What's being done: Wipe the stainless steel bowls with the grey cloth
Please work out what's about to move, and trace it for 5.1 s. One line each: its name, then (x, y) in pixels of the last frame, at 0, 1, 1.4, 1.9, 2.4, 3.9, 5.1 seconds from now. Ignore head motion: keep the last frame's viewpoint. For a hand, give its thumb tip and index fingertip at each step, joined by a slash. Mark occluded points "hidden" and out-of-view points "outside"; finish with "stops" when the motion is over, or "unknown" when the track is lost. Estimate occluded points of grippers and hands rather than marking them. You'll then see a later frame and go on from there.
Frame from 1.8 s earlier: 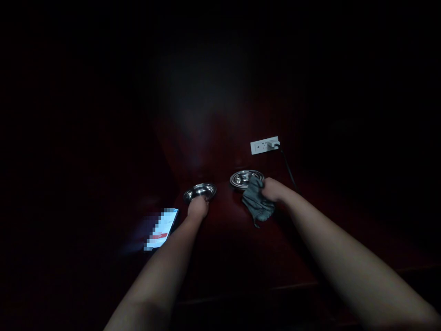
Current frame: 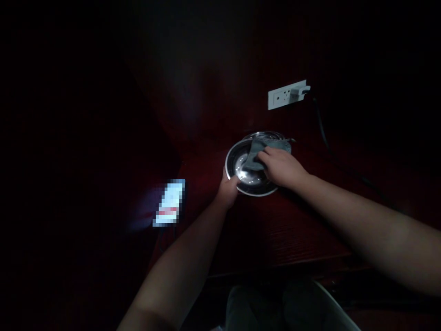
grey cloth: (263, 153) (256, 188) (252, 176) (253, 183) (256, 181) (263, 186) (260, 188)
left hand: (240, 181)/(236, 165) (242, 172)/(238, 162) (240, 173)/(237, 167) (236, 174)/(234, 167) (242, 168)/(235, 161) (241, 179)/(240, 172) (244, 179)/(241, 163)
right hand: (266, 168)/(258, 162) (250, 183)/(247, 184) (250, 190)/(241, 180) (252, 195)/(244, 190) (255, 188)/(260, 195) (257, 192)/(268, 196) (258, 188)/(263, 195)

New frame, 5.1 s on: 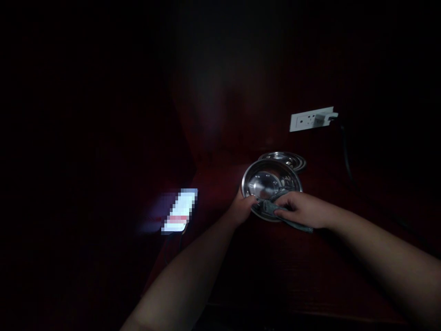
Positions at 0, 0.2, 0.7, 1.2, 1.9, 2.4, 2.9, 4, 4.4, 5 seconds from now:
stainless steel bowl: (271, 189) (271, 190) (270, 189) (270, 189) (268, 189) (272, 192) (279, 197) (271, 197) (275, 196) (291, 209)
grey cloth: (276, 211) (276, 204) (274, 205) (272, 204) (281, 196) (271, 214) (269, 205) (277, 192) (277, 218) (272, 201)
left hand: (259, 200)/(258, 183) (259, 201)/(257, 182) (262, 199)/(253, 178) (259, 202)/(259, 187) (259, 201)/(253, 180) (259, 191)/(252, 179) (257, 185)/(261, 183) (260, 199)/(258, 180) (257, 198)/(257, 182) (271, 201)/(272, 187)
right hand: (274, 213)/(278, 220) (278, 207)/(278, 212) (275, 210)/(276, 214) (274, 207)/(276, 213) (280, 205)/(280, 205) (268, 215)/(271, 222) (265, 216)/(249, 203) (287, 199)/(280, 198) (277, 221)/(268, 218) (272, 199)/(264, 195)

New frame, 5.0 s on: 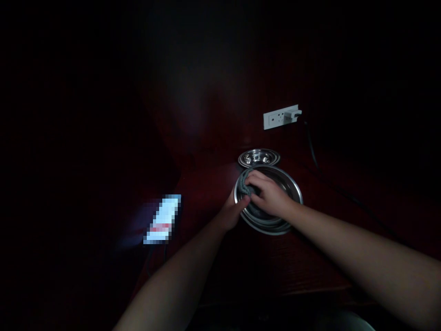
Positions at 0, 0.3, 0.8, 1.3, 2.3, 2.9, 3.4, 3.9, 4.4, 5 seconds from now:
stainless steel bowl: (268, 200) (262, 196) (257, 192) (255, 192) (256, 188) (256, 186) (254, 186) (255, 185) (254, 186) (251, 185)
grey cloth: (251, 195) (253, 182) (262, 199) (261, 214) (256, 202) (258, 213) (256, 199) (263, 210) (262, 209) (258, 193)
left hand: (249, 195)/(250, 182) (248, 202)/(246, 179) (243, 200)/(239, 175) (241, 191)/(236, 179) (246, 197)/(239, 180) (246, 196)/(239, 183) (239, 195)/(237, 180) (252, 197)/(240, 182) (245, 195)/(239, 182) (243, 196)/(239, 182)
right hand: (251, 193)/(243, 190) (258, 183)/(251, 180) (259, 198)/(257, 194) (253, 217)/(250, 212) (262, 205)/(256, 206) (252, 209)/(245, 208) (258, 203)/(253, 205) (254, 207)/(246, 206) (251, 204)/(254, 210) (259, 198)/(260, 198)

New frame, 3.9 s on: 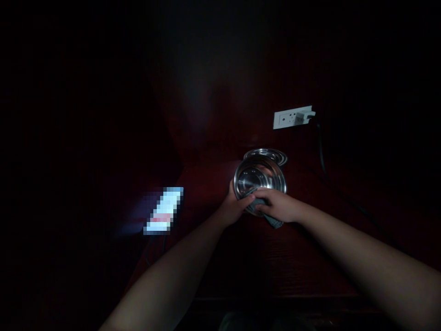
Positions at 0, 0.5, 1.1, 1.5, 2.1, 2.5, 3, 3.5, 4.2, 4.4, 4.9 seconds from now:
grey cloth: (266, 211) (265, 210) (262, 194) (263, 205) stops
left hand: (256, 197)/(244, 180) (249, 194)/(243, 180) (246, 195)/(243, 180) (246, 193)/(239, 178) (243, 196)/(243, 187) (244, 195)/(243, 189) stops
right hand: (256, 207)/(248, 205) (254, 204)/(256, 210) (262, 198)/(263, 198) (258, 207)/(257, 207) (256, 210)/(255, 212) (255, 210)/(257, 212) (255, 210)/(256, 212) (257, 210)/(257, 212) stops

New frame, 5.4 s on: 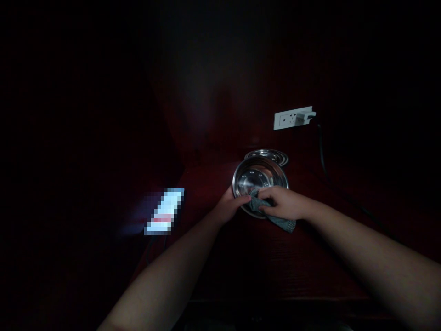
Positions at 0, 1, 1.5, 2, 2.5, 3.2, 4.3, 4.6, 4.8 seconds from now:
grey cloth: (267, 206) (263, 188) (265, 207) (265, 207) (262, 194) (268, 212) (266, 207) (268, 212) (268, 215)
left hand: (253, 199)/(250, 184) (249, 203)/(248, 183) (257, 202)/(254, 185) (253, 203)/(251, 186) (253, 203)/(251, 183) (257, 204)/(256, 187) (255, 201)/(254, 185) (257, 206)/(254, 186) (258, 209)/(256, 188)
right hand: (259, 208)/(261, 211) (262, 194)/(262, 193) (257, 208)/(256, 207) (257, 208)/(257, 208) (261, 200)/(258, 194) (257, 212)/(253, 208) (259, 208)/(259, 205) (256, 211)/(252, 208) (254, 212)/(250, 210)

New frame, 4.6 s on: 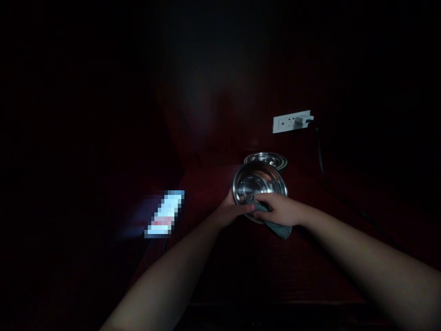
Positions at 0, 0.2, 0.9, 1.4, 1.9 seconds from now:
grey cloth: (267, 215) (267, 217) (262, 199) (264, 205) (267, 217)
right hand: (255, 214)/(252, 211) (254, 215)/(249, 212) (258, 201)/(257, 198) (260, 207)/(258, 204) (252, 212)/(250, 214)

